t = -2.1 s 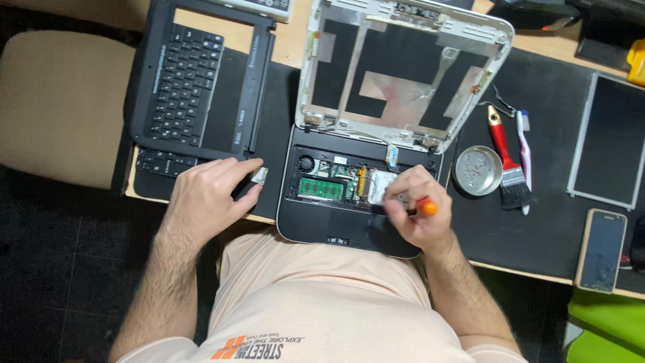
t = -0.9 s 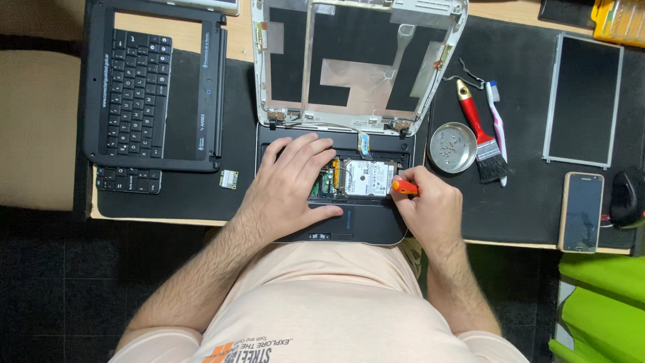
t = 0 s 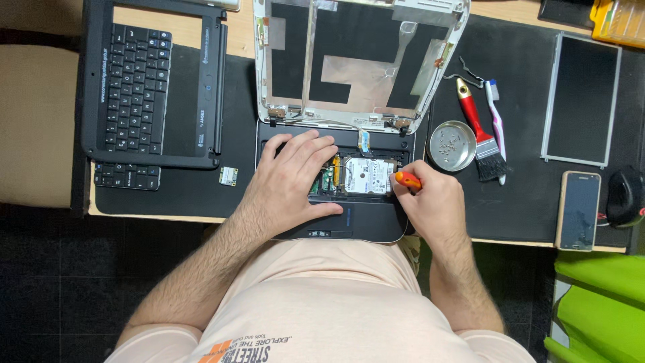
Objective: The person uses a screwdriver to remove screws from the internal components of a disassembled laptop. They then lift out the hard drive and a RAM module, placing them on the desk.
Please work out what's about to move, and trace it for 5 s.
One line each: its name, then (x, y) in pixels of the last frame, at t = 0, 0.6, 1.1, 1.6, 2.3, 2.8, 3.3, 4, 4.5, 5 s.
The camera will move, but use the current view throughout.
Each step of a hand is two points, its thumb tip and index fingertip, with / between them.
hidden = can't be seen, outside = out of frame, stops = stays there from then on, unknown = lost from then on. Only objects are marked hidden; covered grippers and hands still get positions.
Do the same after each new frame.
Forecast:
orange-handled screwdriver: (406, 180) (437, 182) (366, 186) (361, 188) (349, 190) (354, 195) (348, 189) (353, 195) (359, 180) (474, 163)
right hand: (397, 181)/(403, 178) (425, 182)/(414, 178) (347, 188)/(366, 167) (342, 189)/(353, 174) (357, 190)/(348, 191) (352, 205)/(346, 184) (357, 187)/(336, 183) (345, 210)/(340, 179) (371, 181)/(353, 168) (445, 157)/(460, 153)

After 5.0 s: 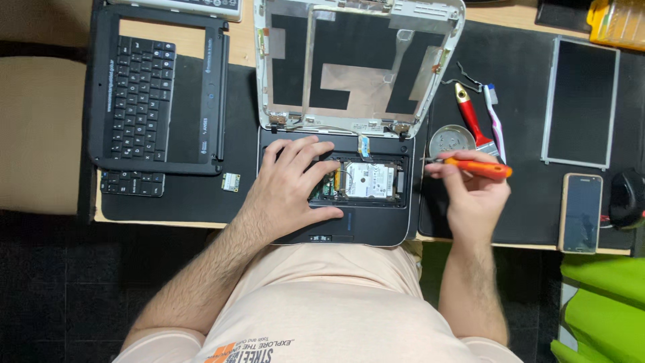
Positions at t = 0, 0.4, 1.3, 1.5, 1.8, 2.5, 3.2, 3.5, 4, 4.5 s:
orange-handled screwdriver: (474, 167) (520, 167) (399, 184) (403, 187) (412, 191) (450, 180) (417, 178) (384, 167) (354, 172) (283, 154)
hard drive in caddy: (369, 180) (369, 180) (369, 180) (366, 181) (369, 182) (385, 190) (297, 240) (174, 244) (169, 243) (128, 216)
small wireless card: (231, 182) (231, 182) (231, 182) (231, 182) (231, 182) (231, 182) (231, 182) (231, 182) (234, 182) (199, 176)
left hand: (344, 214)/(335, 166) (341, 215)/(336, 165) (344, 215)/(336, 151) (343, 216)/(336, 152) (344, 216)/(336, 151) (343, 216)/(336, 151) (339, 218)/(342, 187) (298, 203)/(305, 181) (233, 189)/(224, 177) (203, 185)/(191, 166)
right hand: (445, 162)/(460, 157) (499, 154)/(501, 158) (400, 186)/(403, 189) (402, 188)/(402, 189) (406, 183)/(412, 190) (410, 180)/(435, 192) (371, 190)/(405, 196) (337, 185)/(367, 183) (319, 201)/(342, 189) (265, 195)/(263, 166)

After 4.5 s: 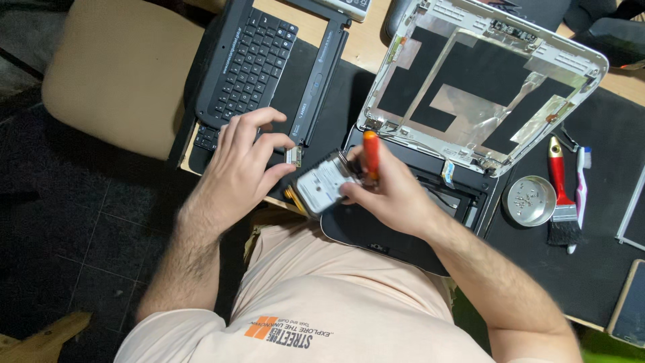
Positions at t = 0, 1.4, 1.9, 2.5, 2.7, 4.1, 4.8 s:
orange-handled screwdriver: (371, 157) (406, 239) (430, 253) (432, 249) (431, 250) (425, 214) (424, 216)
hard drive in caddy: (322, 185) (291, 182) (297, 182) (292, 174) (290, 173) (289, 180) (289, 180)
left hand: (293, 165)/(290, 145) (291, 194)/(294, 177) (296, 191)/(302, 188) (296, 202)/(306, 193) (291, 202)/(301, 191) (348, 180)/(361, 157) (345, 180)/(359, 176)
right hand: (342, 190)/(348, 163) (374, 234)/(399, 241) (396, 243)/(419, 254) (397, 240)/(418, 250) (397, 240)/(418, 251) (402, 207)/(417, 203) (403, 208)/(417, 208)

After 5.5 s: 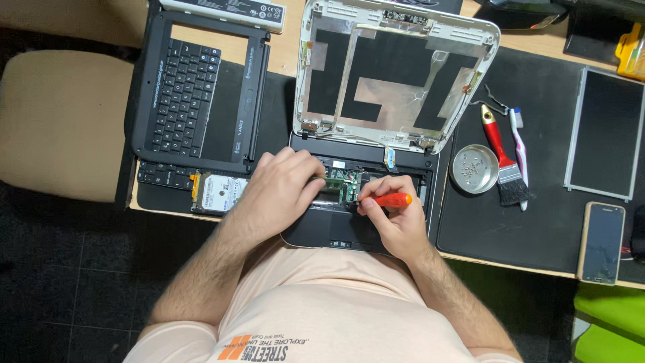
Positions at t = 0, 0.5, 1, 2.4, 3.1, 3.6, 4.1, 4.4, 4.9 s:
green RAM module: (329, 187) (228, 181) (233, 189) (224, 185) stops
small wireless card: hidden hidden (241, 207) (242, 205) (212, 199) (219, 202) stops
left hand: (319, 183)/(319, 180) (221, 183)/(228, 175) (227, 185)/(232, 179) (238, 206)/(235, 203) (229, 196)/(232, 193) (329, 199)/(326, 176) (325, 199)/(315, 174) (323, 200)/(308, 172) (317, 199)/(308, 175)

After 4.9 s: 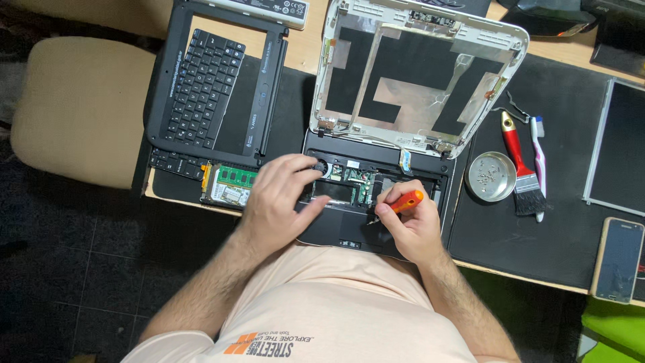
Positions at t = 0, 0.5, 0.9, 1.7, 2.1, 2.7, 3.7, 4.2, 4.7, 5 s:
hard drive in caddy: (232, 188) (232, 188) (232, 188) (238, 193) (241, 197) (216, 120) (223, 116) stops
green RAM module: (237, 177) (237, 177) (237, 177) (243, 182) (244, 187) (207, 120) (213, 120) (215, 120) (210, 124) (212, 118)
small wireless card: (231, 195) (231, 195) (231, 195) (233, 197) (236, 204) (225, 129) (232, 122) stops
left hand: (330, 198)/(323, 174) (252, 142)/(225, 113) (253, 144)/(218, 110) (234, 216)/(245, 172) (239, 220)/(247, 176) (242, 138)/(197, 106) (248, 134)/(200, 97) (259, 154)/(206, 108) (243, 146)/(231, 133) (233, 145)/(224, 128)

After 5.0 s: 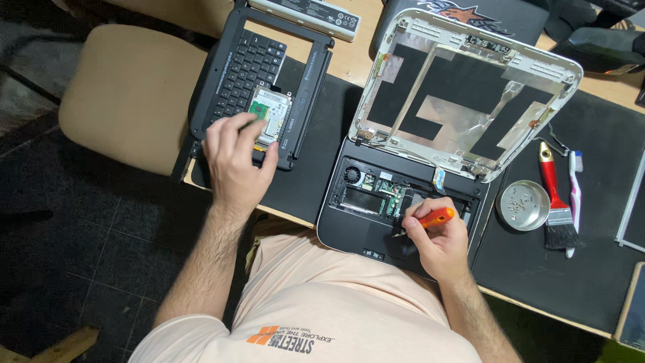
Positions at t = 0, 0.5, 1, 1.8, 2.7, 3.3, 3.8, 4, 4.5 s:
orange-handled screwdriver: (431, 220) (431, 220) (437, 224) (530, 246) (499, 253) (493, 257) (487, 257) (489, 255) (494, 257)
left hand: (273, 143)/(267, 125) (267, 146)/(255, 119) (279, 147)/(280, 150) (340, 168)/(348, 140) (338, 166)/(349, 144) (341, 168)/(349, 144) (346, 170)/(350, 144) (350, 170)/(350, 144) (351, 175)/(351, 150)
right hand: (408, 218)/(417, 216) (408, 218)/(417, 215) (410, 220)/(420, 221) (538, 237)/(523, 235) (484, 239)/(481, 242) (465, 244)/(472, 247) (480, 255)/(483, 242) (489, 255)/(488, 237) (497, 261)/(515, 254)

